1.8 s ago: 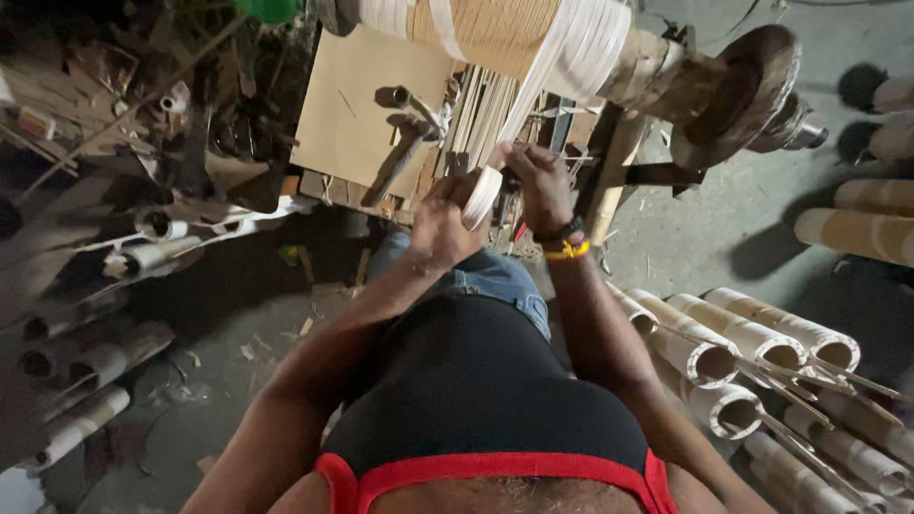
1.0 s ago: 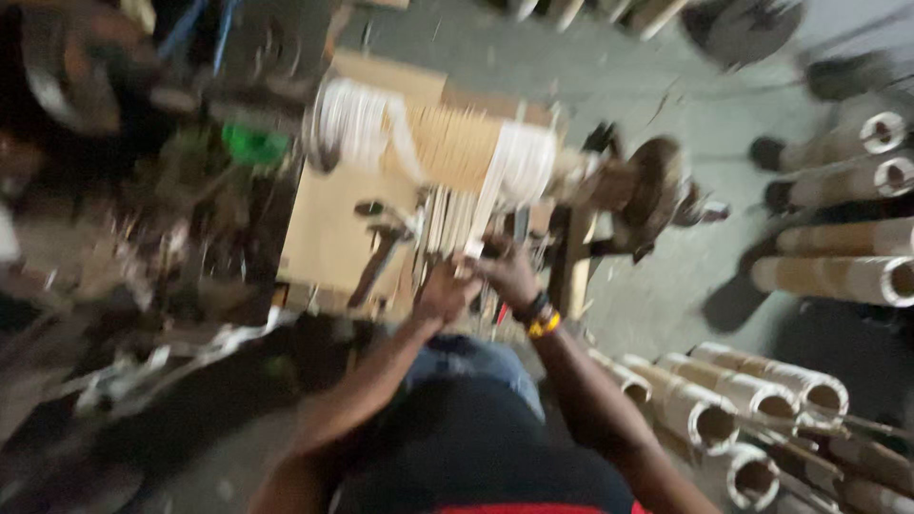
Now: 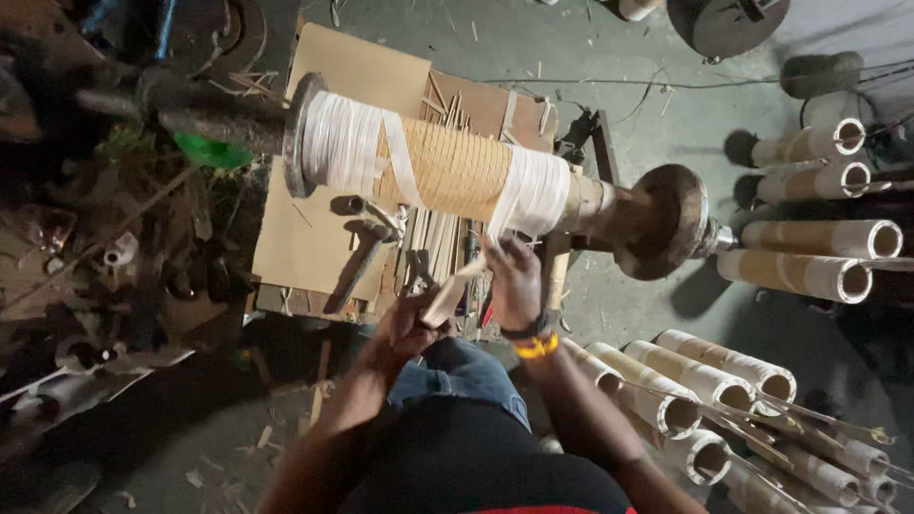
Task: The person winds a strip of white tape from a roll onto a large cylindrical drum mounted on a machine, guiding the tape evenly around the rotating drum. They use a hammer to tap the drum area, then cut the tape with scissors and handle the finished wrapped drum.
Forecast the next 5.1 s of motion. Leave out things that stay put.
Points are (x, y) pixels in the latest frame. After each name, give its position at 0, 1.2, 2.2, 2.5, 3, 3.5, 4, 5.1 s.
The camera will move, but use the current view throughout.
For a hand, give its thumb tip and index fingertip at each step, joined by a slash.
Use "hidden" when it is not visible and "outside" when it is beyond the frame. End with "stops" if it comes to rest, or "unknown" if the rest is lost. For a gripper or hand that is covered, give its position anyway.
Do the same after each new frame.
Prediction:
roll of white tape: (444, 301) (575, 156) (574, 190) (564, 185) (563, 174) (514, 179) (438, 335) (506, 254)
left hand: (433, 336)/(443, 299) (575, 168)/(608, 143) (552, 150)/(565, 133) (525, 284)/(512, 237) (583, 220)/(569, 142) (545, 205)/(528, 150) (465, 365)/(448, 293) (546, 291)/(503, 207)
right hand: (489, 246)/(484, 237) (581, 172)/(594, 158) (621, 188)/(627, 181) (610, 182)/(610, 179) (578, 166)/(577, 152) (598, 177)/(591, 177) (510, 244)/(515, 239) (556, 127)/(547, 150)

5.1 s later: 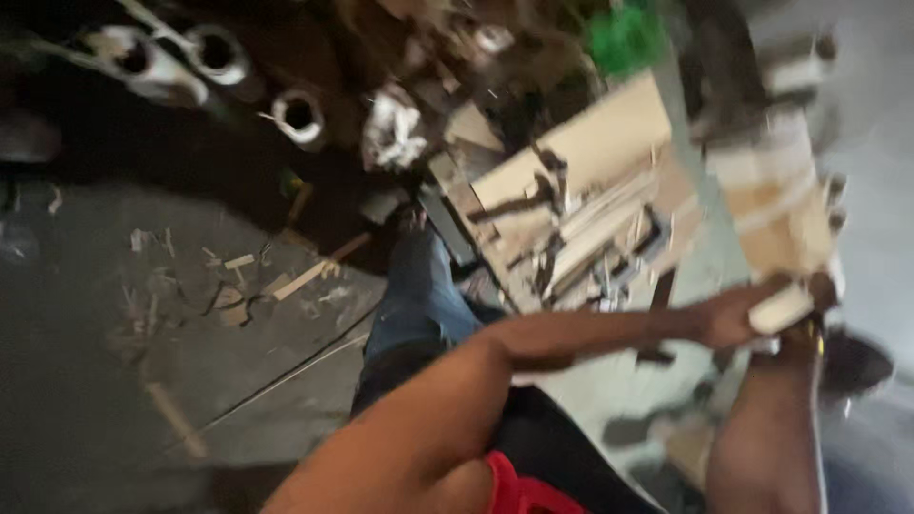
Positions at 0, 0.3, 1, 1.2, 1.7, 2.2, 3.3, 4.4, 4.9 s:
roll of white tape: (780, 308) (777, 317) (807, 317) (825, 294) outside outside (470, 83) outside outside
black-handled scissors: hidden hidden (550, 117) (591, 218) (715, 328) (720, 346) hidden (572, 269) (572, 269)
left hand: (793, 353)/(821, 280) (774, 355)/(811, 282) (799, 358)/(851, 289) (845, 341)/(875, 264) outside outside (506, 96)/(489, 92) (455, 31)/outside (530, 39)/outside
right hand: (810, 260)/(778, 268) (649, 240)/(639, 244) (564, 115)/(544, 131) (651, 271)/(597, 251) (766, 399)/(693, 360) (784, 419)/(705, 388) (567, 311)/(567, 316) (645, 69)/(638, 73) (803, 280)/(809, 273)

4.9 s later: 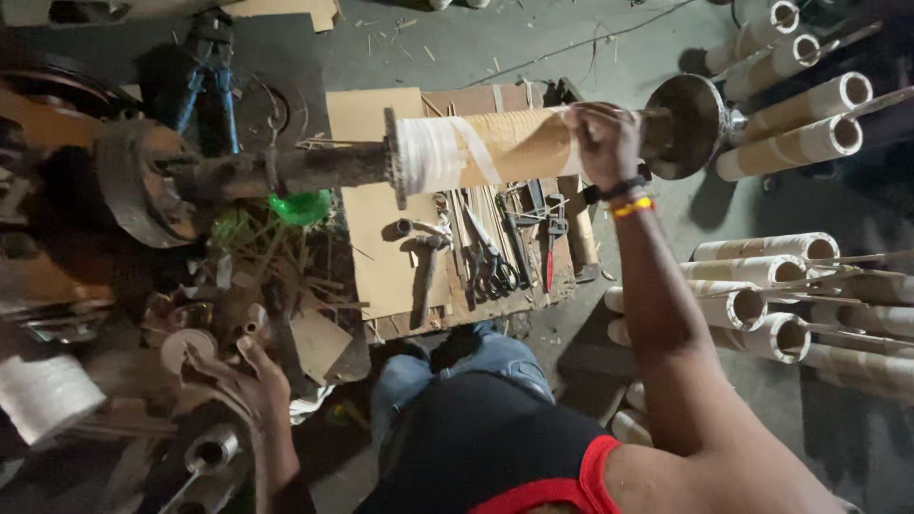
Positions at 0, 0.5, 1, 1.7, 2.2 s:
left hand: (244, 336)/(184, 343) (333, 365)/(273, 379) (365, 364)/(312, 380) (307, 388)/(260, 390) (330, 342)/(283, 325)
right hand: (572, 119)/(567, 114) (558, 159)/(545, 148) (486, 144)/(485, 135) (581, 142)/(585, 118) (581, 170)/(550, 106)

